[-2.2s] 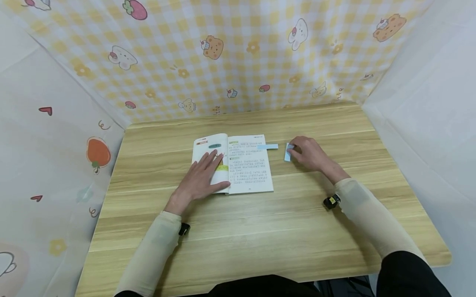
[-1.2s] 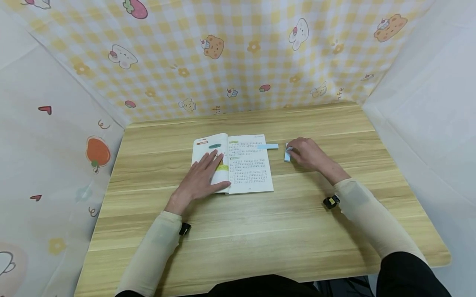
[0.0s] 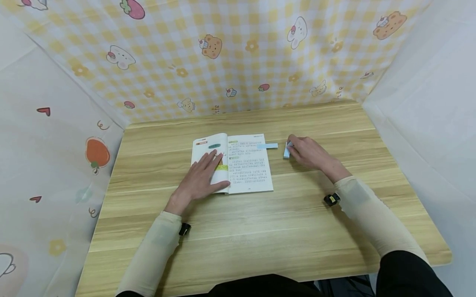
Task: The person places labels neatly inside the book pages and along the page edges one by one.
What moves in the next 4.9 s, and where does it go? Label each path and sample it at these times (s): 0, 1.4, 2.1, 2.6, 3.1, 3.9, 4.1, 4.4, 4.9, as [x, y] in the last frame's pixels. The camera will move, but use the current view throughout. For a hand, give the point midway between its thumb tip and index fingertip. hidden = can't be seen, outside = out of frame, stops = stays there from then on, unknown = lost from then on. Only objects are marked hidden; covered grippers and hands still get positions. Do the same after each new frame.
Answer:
blue sticky label: [288, 148] [287, 149] [289, 148] [287, 149] [284, 151] [274, 153] [272, 153] stops
right hand: [286, 147] [288, 146] [287, 147] [285, 149] [280, 150] [270, 152] [267, 152] stops

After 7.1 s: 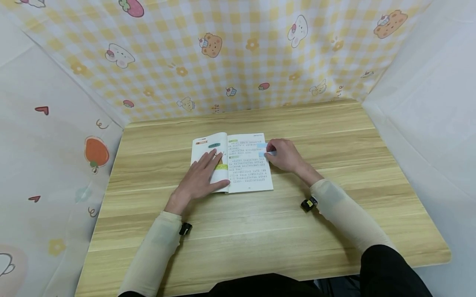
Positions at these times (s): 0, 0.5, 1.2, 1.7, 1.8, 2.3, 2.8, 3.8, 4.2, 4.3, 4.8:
pad of blue sticky labels: [288, 149] [288, 149] [288, 149] [288, 149] [288, 149] [288, 149] [288, 151] [297, 157] stops
right hand: [265, 154] [261, 163] [258, 166] [259, 166] [260, 166] [265, 165] [281, 152] [294, 155] stops

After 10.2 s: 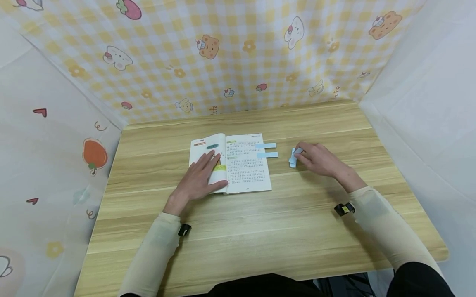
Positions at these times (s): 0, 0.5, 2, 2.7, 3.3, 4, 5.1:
blue sticky label: [294, 155] [290, 157] [273, 164] [272, 164] [271, 164] [270, 165] [264, 166]
right hand: [293, 156] [287, 154] [268, 163] [266, 165] [266, 165] [265, 166] [265, 176]

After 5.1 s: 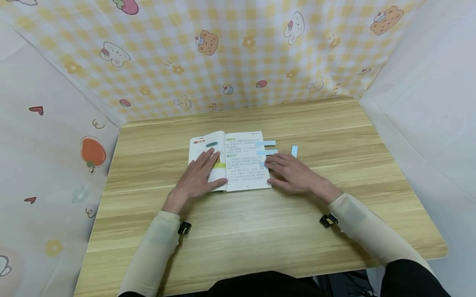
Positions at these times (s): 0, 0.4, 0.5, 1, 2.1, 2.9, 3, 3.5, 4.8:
paperback book: [229, 162] [229, 162] [229, 162] [229, 162] [229, 162] [230, 161] [230, 161] [230, 160] [241, 159]
right hand: [264, 174] [262, 174] [261, 173] [262, 173] [270, 170] [281, 158] [281, 157] [274, 156] [279, 154]

